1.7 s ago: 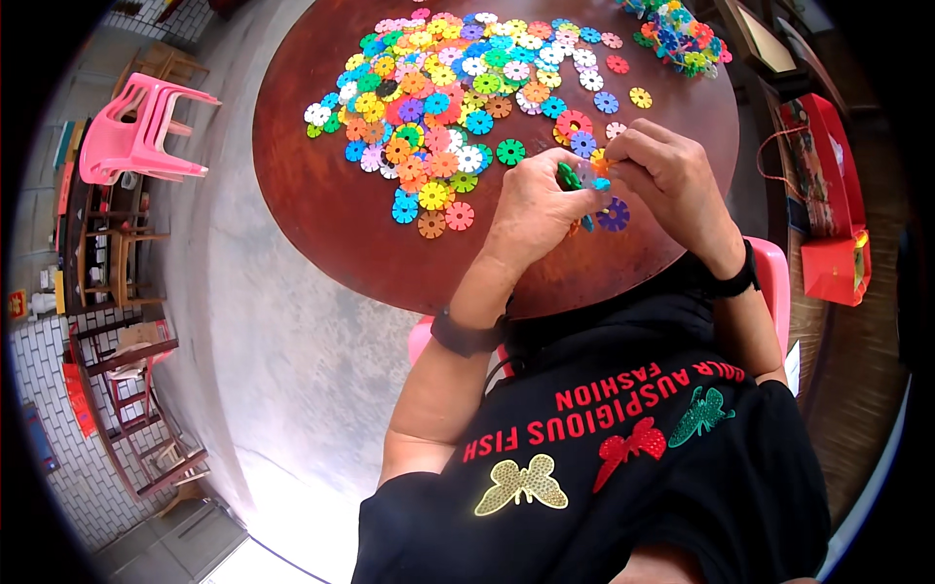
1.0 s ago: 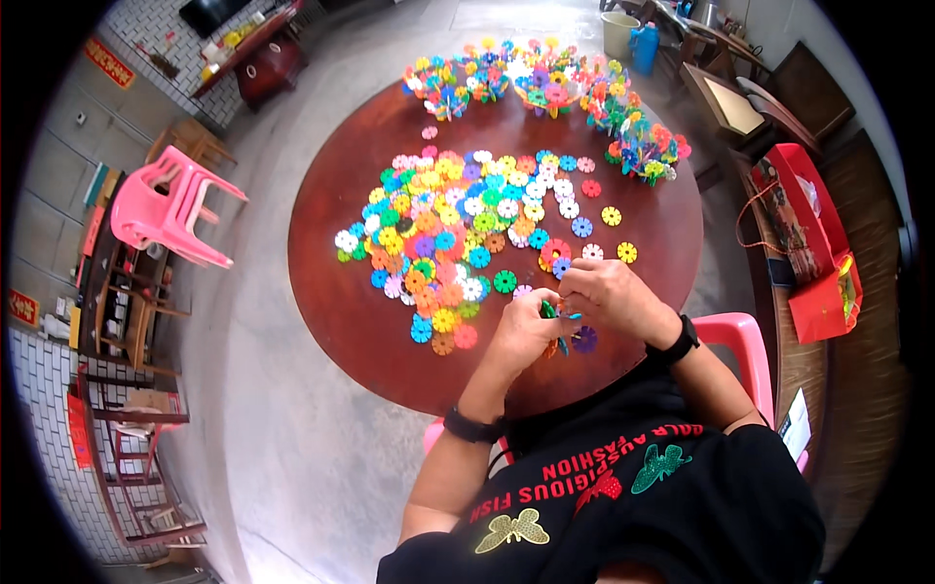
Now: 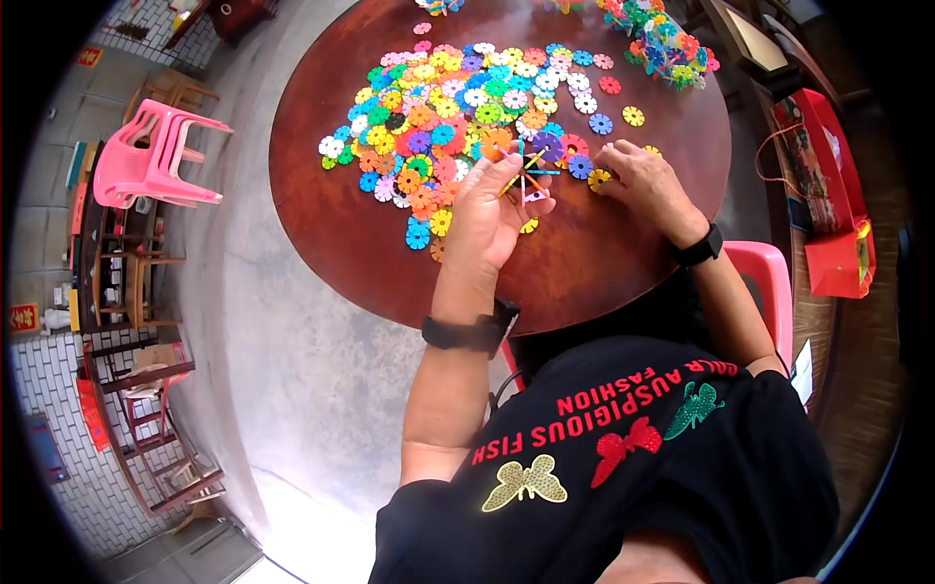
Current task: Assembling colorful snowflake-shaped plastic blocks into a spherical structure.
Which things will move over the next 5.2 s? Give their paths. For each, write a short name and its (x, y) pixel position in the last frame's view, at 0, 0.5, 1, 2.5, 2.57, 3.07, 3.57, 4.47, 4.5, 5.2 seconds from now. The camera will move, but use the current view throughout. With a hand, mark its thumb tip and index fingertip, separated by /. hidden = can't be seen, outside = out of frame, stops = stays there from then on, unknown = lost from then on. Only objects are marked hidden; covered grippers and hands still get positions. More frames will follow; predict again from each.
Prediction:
multicolored snowflake block assembly: (524, 171) (523, 169) (514, 171) (526, 168) (533, 170) (520, 162) (525, 159) (538, 169) (537, 169) (573, 190)
orange snowflake disc: (497, 145) (496, 146) (486, 146) (489, 155) (493, 156) (482, 162) (488, 169) (502, 196) (501, 196) (551, 219)
periwinkle blue snowflake disc: (580, 166) (580, 166) (580, 166) (579, 164) (580, 162) (578, 168) (586, 159) (583, 162) (580, 163) (599, 166)
left hand: (504, 146)/(519, 146) (501, 144)/(519, 142) (494, 143)/(512, 144) (532, 157)/(529, 141) (537, 158)/(534, 142) (532, 154)/(530, 137) (540, 162)/(542, 144) (557, 170)/(562, 152) (557, 171)/(562, 153) (556, 159)/(588, 156)
right hand: (606, 179)/(601, 162) (610, 184)/(609, 165) (599, 162)/(594, 143) (592, 166)/(602, 152) (593, 163)/(602, 149) (589, 166)/(601, 156) (594, 159)/(607, 148) (595, 164)/(602, 153) (593, 164)/(601, 153) (610, 160)/(611, 157)

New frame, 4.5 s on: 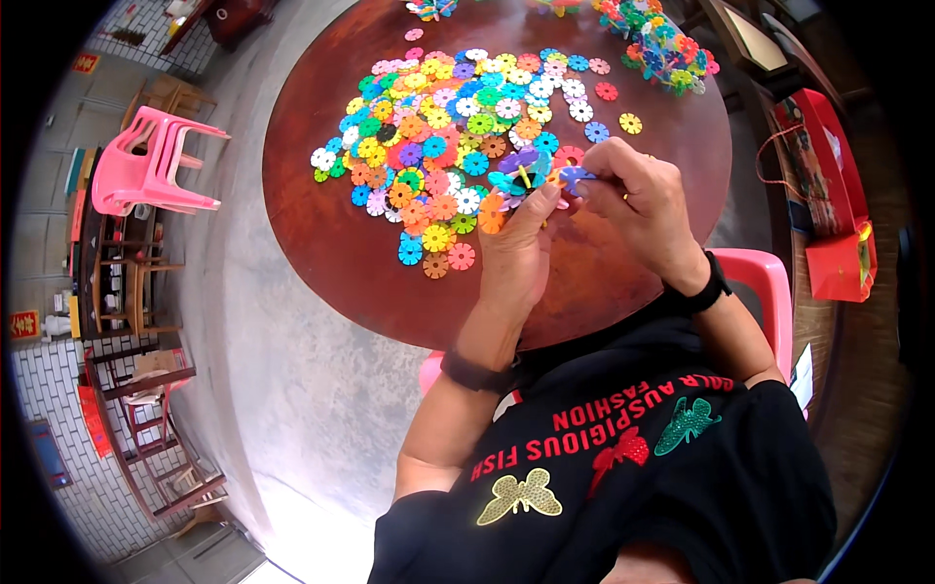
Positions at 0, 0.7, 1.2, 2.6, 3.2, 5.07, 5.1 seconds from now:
multicolored snowflake block assembly: (529, 184) (568, 205) (537, 187) (549, 198) (551, 201) (540, 186) (533, 188)
orange snowflake disc: (492, 213) (544, 235) (513, 220) hidden hidden (522, 221) (514, 223)
periwinkle blue snowflake disc: (574, 178) (594, 180) (561, 160) (585, 195) (584, 202) (557, 156) (550, 156)
white snowflake disc: (581, 109) (581, 109) (583, 107) (573, 172) (565, 181) (525, 151) (517, 153)
yellow snowflake disc: hidden hidden hidden (612, 200) (612, 200) (658, 171) (658, 171)
left hand: (550, 186)/(555, 167) (549, 174)/(583, 168) (505, 164)/(535, 147) (537, 175)/(553, 169) (554, 191)/(554, 175) (483, 157)/(520, 141) (484, 158)/(520, 142)
right hand: (587, 178)/(595, 167) (606, 172)/(606, 170) (587, 111)/(597, 99) (583, 159)/(590, 153) (582, 168)/(591, 159) (657, 163)/(663, 154) (658, 164)/(666, 156)

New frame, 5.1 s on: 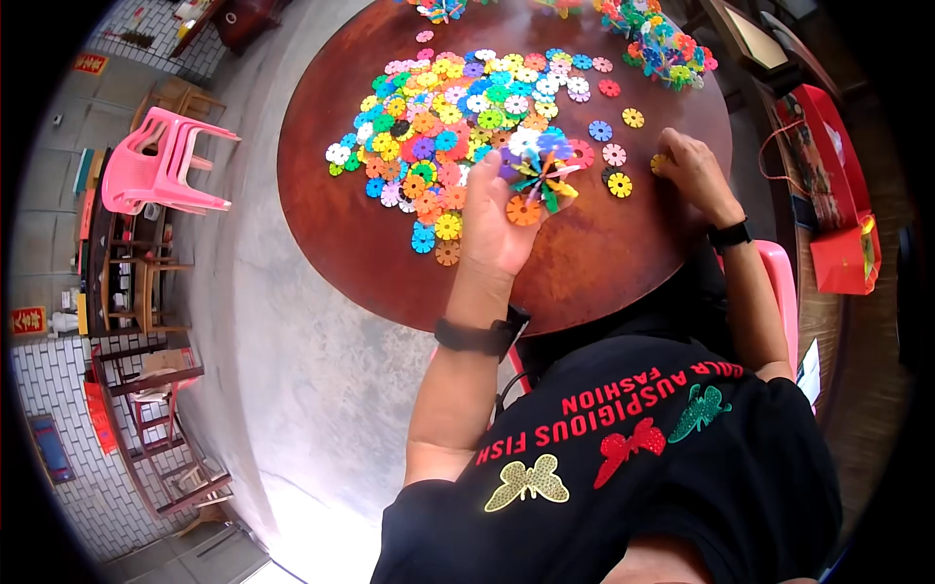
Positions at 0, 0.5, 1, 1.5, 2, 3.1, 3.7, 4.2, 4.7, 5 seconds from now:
multicolored snowflake block assembly: (541, 177) (533, 178) (547, 184) (559, 186) (558, 188) (546, 177) (527, 176) (530, 175) (534, 177) (542, 182)
orange snowflake disc: (523, 210) (532, 215) (546, 228) (556, 235) (557, 238) (577, 196) (557, 191) (563, 192) (564, 203) (572, 210)
periwinkle blue snowflake disc: (555, 146) (538, 140) (561, 156) (578, 160) (576, 164) (511, 155) (502, 157) (495, 159) (500, 158) (515, 162)
white snowflake disc: (524, 143) (511, 147) (531, 157) (546, 159) (551, 163) (510, 186) (495, 187) (491, 185) (486, 182) (496, 184)
yellow snowflake disc: (660, 164) (591, 153) (593, 173) (600, 178) (592, 183) (534, 140) (513, 143) (515, 141) (524, 143) (543, 154)
periwinkle blue snowflake disc: (600, 130) (600, 130) (600, 130) (600, 130) (600, 130) (600, 130) (600, 130) (607, 133) (572, 140) (573, 155)
left hand: (493, 147)/(527, 134) (539, 157)/(548, 146) (564, 172)/(561, 156) (585, 181)/(571, 163) (580, 179)/(562, 159) (517, 152)/(542, 146) (493, 146)/(517, 144) (513, 152)/(525, 141) (527, 157)/(537, 143) (546, 167)/(541, 144)
right hand: (660, 156)/(667, 149) (605, 152)/(603, 141) (602, 164)/(601, 154) (609, 171)/(614, 149) (601, 178)/(606, 163) (629, 119)/(609, 100) (653, 146)/(643, 136) (611, 128)/(611, 113) (590, 142)/(589, 130) (588, 152)/(588, 137)

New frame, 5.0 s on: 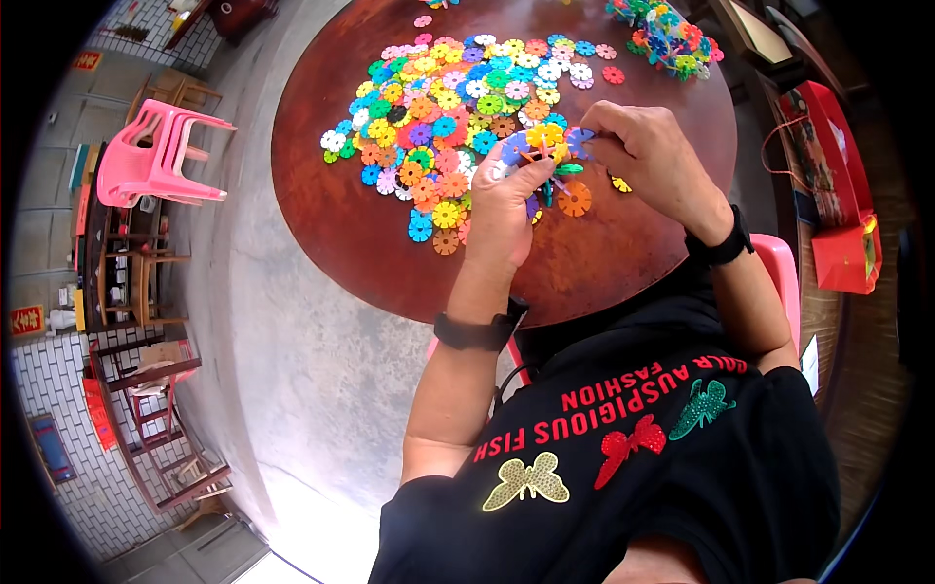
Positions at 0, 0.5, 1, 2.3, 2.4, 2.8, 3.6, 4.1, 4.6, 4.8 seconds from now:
multicolored snowflake block assembly: (544, 169) (556, 176) (564, 184) (564, 179) (567, 182) (573, 178) (511, 153) (522, 154) (554, 172) (554, 175)
orange snowflake disc: (574, 199) (581, 208) (585, 219) (582, 213) (586, 217) (603, 204) (540, 138) (557, 139) (591, 169) (592, 175)
periwinkle blue snowflake disc: (516, 149) (526, 153) (542, 160) (542, 159) (547, 160) (545, 152) (479, 173) (493, 175) hidden hidden
white snowflake disc: (497, 171) (505, 174) (520, 176) (525, 177) (529, 179) (536, 181) (502, 190) (518, 192) (534, 206) (535, 208)
yellow snowflake disc: (545, 140) (556, 144) (572, 153) (575, 153) (579, 154) (572, 140) (472, 147) (485, 147) (525, 145) (531, 147)
periwinkle blue snowflake disc: (579, 142) (591, 150) (599, 166) (593, 162) (592, 162) (605, 144) (492, 123) (498, 124) (554, 134) (559, 138)
light pink snowflake disc: (619, 145) (619, 145) (619, 145) (619, 145) (619, 145) (619, 145) (619, 145) (634, 146) (590, 138) (589, 145)
left hand: (548, 154)/(543, 130) (563, 165)/(557, 137) (574, 176)/(568, 149) (581, 173)/(565, 140) (584, 175)/(570, 143) (522, 135)/(570, 136) (441, 126)/(493, 109) (462, 128)/(517, 111) (543, 141)/(547, 122) (547, 144)/(551, 124)
right hand: (592, 140)/(592, 124) (602, 149)/(611, 138) (604, 163)/(604, 145) (607, 172)/(620, 160) (607, 174)/(616, 159) (604, 150)/(615, 141) (635, 141)/(624, 127) (629, 138)/(639, 133) (598, 133)/(598, 123) (595, 138)/(597, 125)

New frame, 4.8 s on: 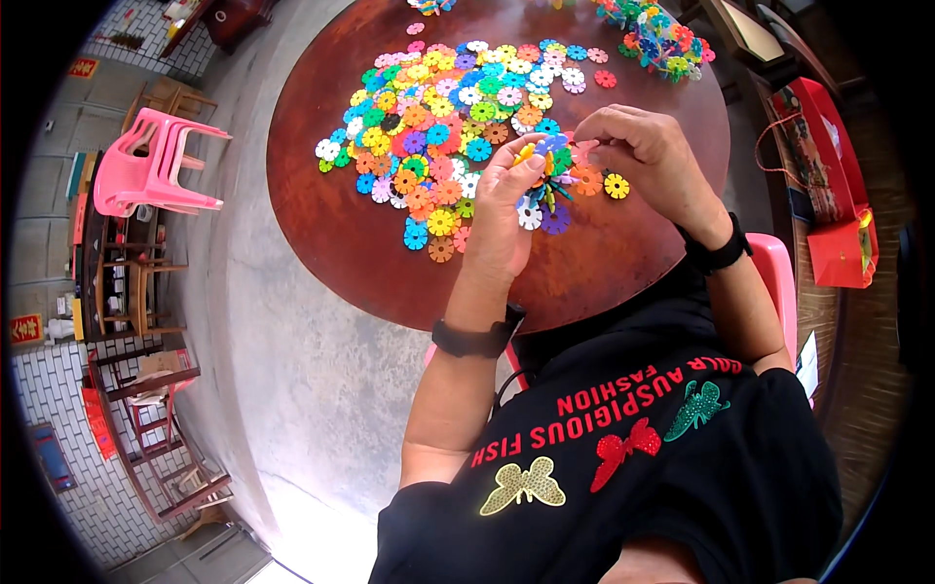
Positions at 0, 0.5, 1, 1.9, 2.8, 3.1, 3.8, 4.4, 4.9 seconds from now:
multicolored snowflake block assembly: (548, 181) (551, 184) (562, 181) (562, 181) (499, 154) (505, 154) (453, 160) (467, 154) (493, 160)
orange snowflake disc: (586, 180) (588, 185) (598, 177) (593, 161) (499, 121) (507, 122) (440, 129) (446, 125) (486, 125)
periwinkle blue snowflake disc: hidden hidden hidden (532, 205) (503, 183) (513, 189) (476, 185) (493, 180) (510, 197)
white snowflake disc: (529, 215) (531, 219) (545, 219) (557, 219) (528, 176) (536, 180) (492, 166) (504, 159) (530, 178)
yellow snowflake disc: (524, 153) (530, 154) (535, 168) (524, 178) (476, 177) (485, 182) (448, 194) (465, 189) (480, 197)
periwinkle blue snowflake disc: (551, 145) (556, 149) (561, 150) (534, 152) (462, 153) (470, 157) (425, 178) (442, 175) (462, 180)
light pink snowflake disc: (581, 150) (583, 153) (586, 148) (565, 142) (472, 127) (477, 131) (417, 149) (428, 148) (459, 143)
white snowflake disc: (573, 77) (573, 77) (573, 77) (573, 77) (573, 77) (573, 77) (573, 77) (586, 82) (544, 119)
left hand: (540, 151)/(543, 130) (532, 150)/(561, 140) (560, 190)/(561, 133) (500, 132)/(560, 125) (434, 130)/(483, 102) (430, 131)/(495, 103) (390, 155)/(430, 121) (413, 148)/(439, 124) (443, 138)/(484, 114)
right hand: (588, 143)/(589, 130) (589, 149)/(590, 139) (593, 146)/(600, 139) (597, 128)/(601, 119) (668, 154)/(653, 131) (667, 148)/(650, 129) (592, 87)/(586, 67) (587, 78)/(584, 62) (546, 106)/(553, 99)

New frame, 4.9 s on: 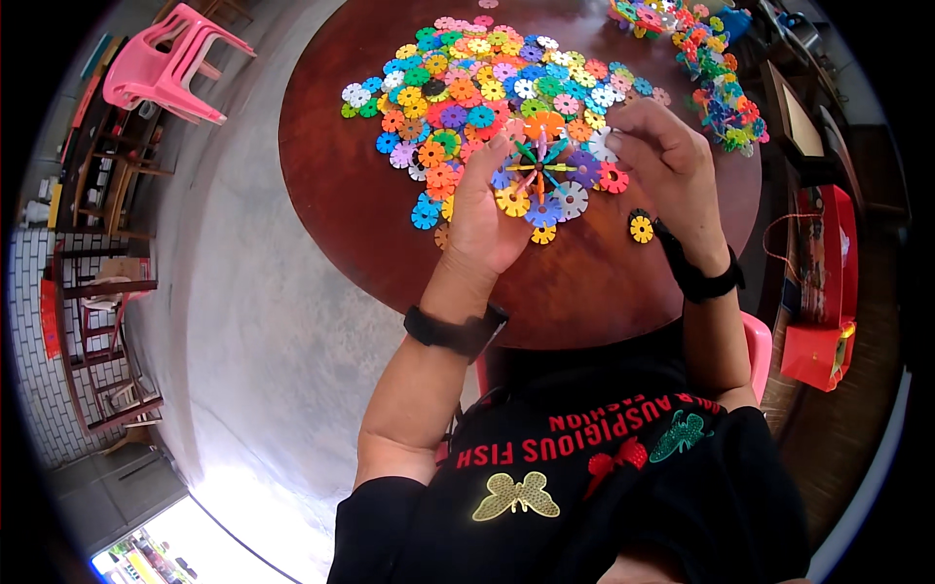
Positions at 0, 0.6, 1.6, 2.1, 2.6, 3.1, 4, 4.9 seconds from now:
multicolored snowflake block assembly: (539, 166) (539, 176) (556, 178) (562, 184) (564, 189) (566, 197) (553, 184) (560, 194)
orange snowflake disc: (545, 128) (546, 140) (566, 142) (574, 148) (581, 157) (588, 166) (567, 149) (579, 161)
periwinkle blue snowflake disc: (544, 210) (540, 215) (548, 215) (551, 219) (551, 224) (551, 230) (543, 218) (544, 227)
white snowflake disc: (570, 199) (567, 208) (575, 212) (578, 218) (578, 226) (578, 233) (572, 218) (571, 230)
yellow snowflake disc: (513, 200) (513, 204) (523, 201) (532, 204) (534, 209) (531, 207) (525, 202) hidden
periwinkle blue snowflake disc: (500, 175) (503, 181) (516, 170) (521, 167) (532, 165) (534, 171) hidden (525, 170)
light pink snowflake disc: (511, 137) (516, 144) (533, 144) (542, 148) (551, 152) (560, 158) (538, 147) (551, 155)
white snowflake disc: (603, 145) (650, 175) stops
turquoise snowflake disc: (643, 86) (643, 86) (653, 111) (622, 172) (603, 178) (609, 189) (672, 171) (672, 171)
red snowflake disc: (667, 125) (667, 125) (667, 125) (667, 125) (667, 125) (667, 125) (662, 124) (603, 178)
left hand: (498, 127)/(544, 116) (510, 132)/(532, 130) (495, 121)/(553, 126) (554, 163)/(564, 137) (557, 161)/(573, 147) (563, 164)/(577, 149) (533, 143)/(549, 133) (564, 161)/(573, 148)
right hand: (611, 133)/(621, 130) (656, 158)/(656, 152) (659, 111)/(662, 96) (630, 171)/(630, 167) (621, 179)/(625, 173) (622, 179)/(629, 170) (665, 128)/(676, 118) (611, 180)/(624, 181)

